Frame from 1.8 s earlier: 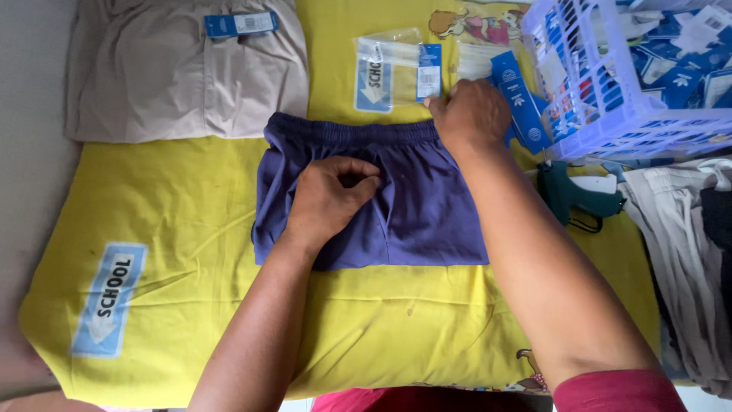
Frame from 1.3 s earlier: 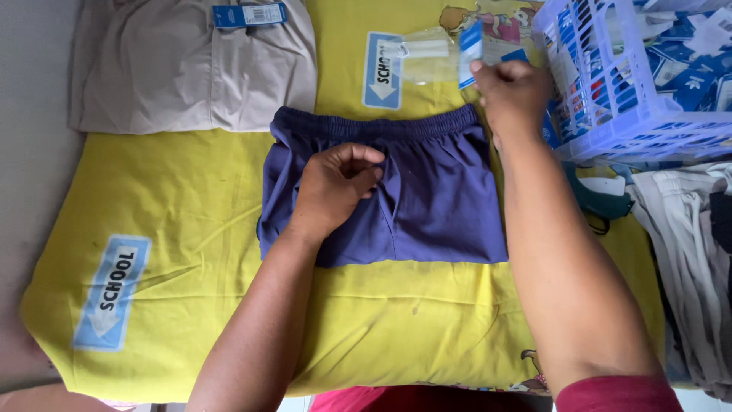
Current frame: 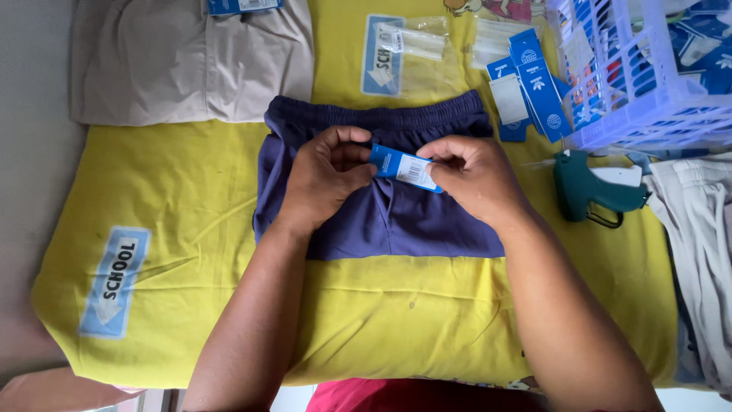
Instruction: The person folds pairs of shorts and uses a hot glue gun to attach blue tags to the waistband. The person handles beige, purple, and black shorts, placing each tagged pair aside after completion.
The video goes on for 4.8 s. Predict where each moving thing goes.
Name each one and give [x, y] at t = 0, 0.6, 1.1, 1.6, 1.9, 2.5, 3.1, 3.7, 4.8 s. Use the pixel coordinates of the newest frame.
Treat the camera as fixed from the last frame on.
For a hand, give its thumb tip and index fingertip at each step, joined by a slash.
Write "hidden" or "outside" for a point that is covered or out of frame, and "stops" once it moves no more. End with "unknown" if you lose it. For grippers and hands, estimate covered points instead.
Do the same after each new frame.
blue barcode tag: [406, 168] [406, 168] [408, 169] [403, 167] [390, 160] stops
green tagging gun: [595, 188] [581, 187] [583, 191] [459, 203] [415, 194] [409, 190] [404, 188] [408, 186] [411, 188]
left hand: [374, 172]/[369, 138] [371, 169]/[362, 129] [373, 168]/[362, 121] [372, 169]/[360, 119] [373, 169]/[363, 116] [373, 170]/[364, 112] [368, 173]/[354, 90] [366, 192]/[362, 92] [374, 183]/[355, 94]
right hand: [432, 169]/[421, 153] [604, 193]/[585, 154] [597, 214]/[600, 171] [458, 201]/[457, 169] [439, 177]/[421, 169] [435, 178]/[413, 169] [419, 175]/[411, 166] [410, 173]/[414, 163] [410, 168]/[418, 165]

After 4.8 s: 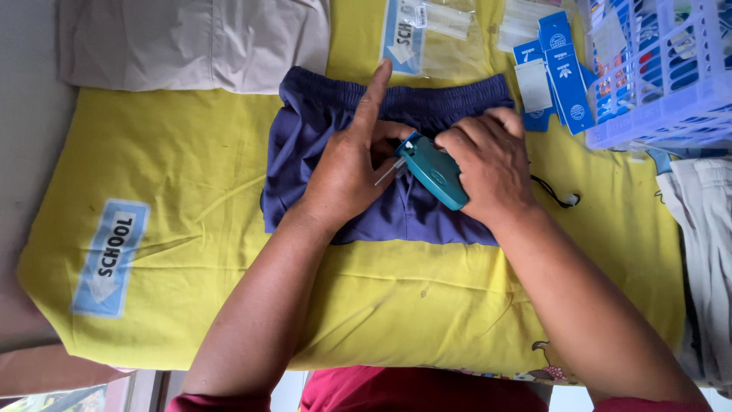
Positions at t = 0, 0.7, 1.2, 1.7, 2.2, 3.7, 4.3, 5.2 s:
purple shorts: [391, 165] [397, 167] [402, 161] [402, 154] [381, 155] [226, 2] outside outside
blue barcode tag: [409, 140] [431, 154] [431, 150] [431, 150] [406, 147] outside outside outside
green tagging gun: [435, 172] [524, 177] [587, 198] [608, 200] stops
left hand: [393, 165]/[381, 66] [390, 163]/[371, 69] [309, 123]/[277, 88] [329, 113]/[288, 91] [281, 124]/[256, 68] outside [241, 47]/outside [453, 212]/[457, 190]
right hand: [432, 151]/[440, 148] [518, 165]/[537, 156] [581, 217]/[622, 158] [465, 124]/[517, 82] [462, 117]/[463, 81] outside [273, 49]/outside [547, 232]/[545, 222]

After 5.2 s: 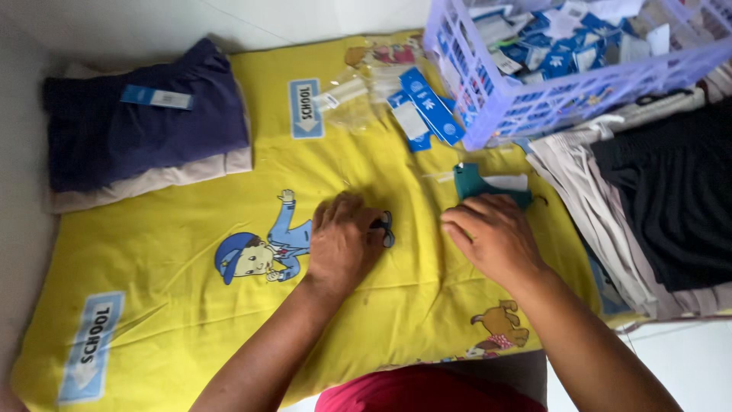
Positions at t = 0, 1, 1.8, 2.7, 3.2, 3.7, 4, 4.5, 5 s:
black shorts: [669, 195] outside [639, 216] [446, 222] [333, 192] stops
blue logo tag: [436, 114] [436, 114] [436, 114] [436, 114] [436, 114] [436, 114] [436, 114] [425, 100] [386, 117]
left hand: [382, 234]/[379, 216] [622, 230]/[628, 225] [566, 207]/[560, 185] [375, 226]/[359, 192] [268, 180]/[230, 133] [348, 205]/[335, 200] [329, 187]/[324, 192] [327, 183]/[327, 193] [328, 195]/[329, 184]
right hand: [449, 227]/[444, 219] [680, 220]/[692, 205] [678, 171]/[718, 149] [526, 190]/[542, 174] [380, 155]/[391, 135] [365, 185]/[358, 175] [368, 178]/[359, 170] [436, 128]/[433, 103] [384, 135]/[383, 98]

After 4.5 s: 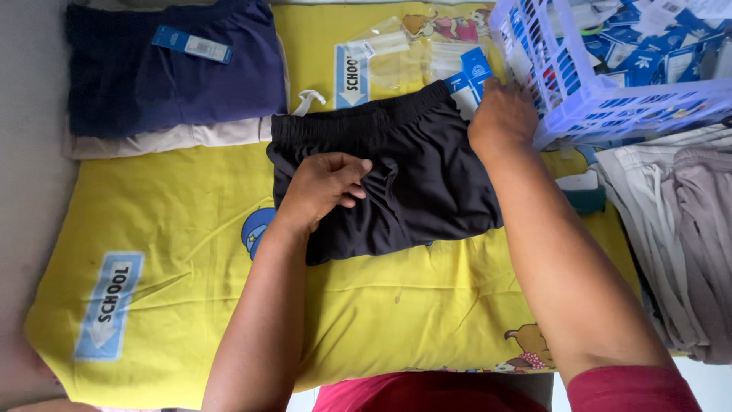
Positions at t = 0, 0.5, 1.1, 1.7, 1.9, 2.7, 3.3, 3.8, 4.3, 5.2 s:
blue logo tag: [483, 82] [448, 100] [404, 180] [419, 158] [416, 160] [418, 146] [410, 158] [404, 171] stops
left hand: [368, 165]/[366, 175] [368, 177]/[370, 165] [372, 181]/[367, 163] [368, 174]/[370, 148] [366, 171]/[375, 155] [379, 162]/[375, 159] [368, 162]/[373, 173] [374, 175]/[378, 162] [373, 173]/[381, 159] [378, 163]/[384, 164]
right hand: [490, 116]/[491, 86] [442, 120]/[449, 76] [397, 178]/[389, 172] [418, 145]/[426, 114] [417, 148]/[422, 120] [427, 140]/[433, 137] [417, 151]/[427, 143] [402, 166]/[391, 139] [397, 169]/[397, 164] [397, 177]/[402, 170]

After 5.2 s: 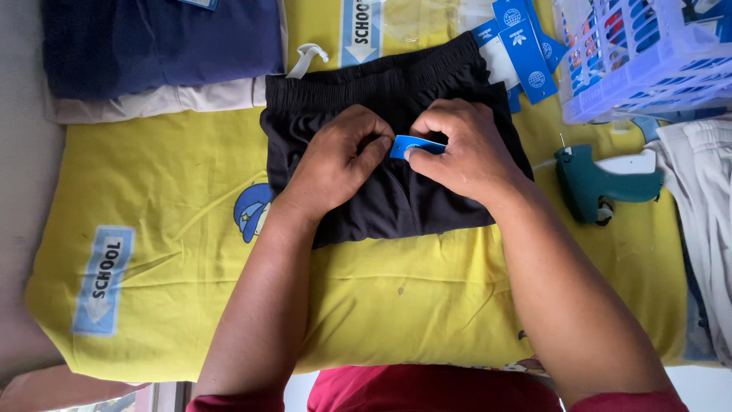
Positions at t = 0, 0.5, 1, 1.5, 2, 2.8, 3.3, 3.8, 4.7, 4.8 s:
green tagging gun: [602, 181] [602, 181] [576, 177] [596, 168] [451, 175] [432, 180] stops
blue logo tag: [417, 147] [423, 140] [440, 146] [436, 142] [419, 132] [429, 134] [431, 130] [432, 127] [437, 127] [441, 125]
left hand: [387, 137]/[395, 139] [403, 149]/[401, 138] [398, 139]/[400, 138] [395, 137]/[400, 132] [391, 135]/[397, 130] [394, 142]/[397, 126] [394, 144]/[399, 127] [394, 134]/[407, 114] [398, 131]/[404, 132] [403, 137]/[405, 134]
right hand: [409, 153]/[416, 145] [413, 146]/[418, 140] [592, 159]/[559, 115] [603, 195]/[618, 139] [439, 199]/[454, 145] [459, 189]/[434, 155] [454, 179]/[432, 149] [455, 160]/[441, 147] stops

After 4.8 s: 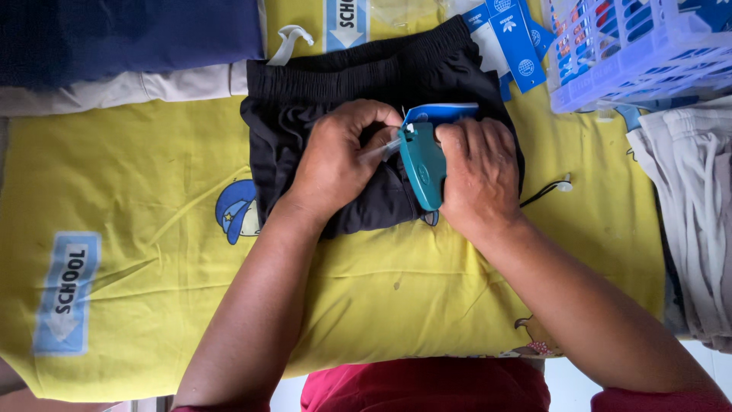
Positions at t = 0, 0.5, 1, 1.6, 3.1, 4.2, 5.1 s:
green tagging gun: [423, 166] [421, 164] [424, 167] [426, 170] [439, 158] [435, 179] [431, 173]
blue logo tag: [439, 112] [435, 111] [435, 117] [439, 120] [401, 128] [415, 128] [429, 121]
left hand: [399, 126]/[401, 123] [393, 131]/[398, 111] [394, 134]/[406, 118] [403, 143]/[405, 121] [408, 126]/[404, 128] [380, 150]/[377, 128] [399, 147]/[405, 127]
right hand: [445, 151]/[440, 137] [438, 147]/[433, 133] [430, 152]/[437, 144] [429, 160]/[438, 149] [427, 150]/[438, 135] stops

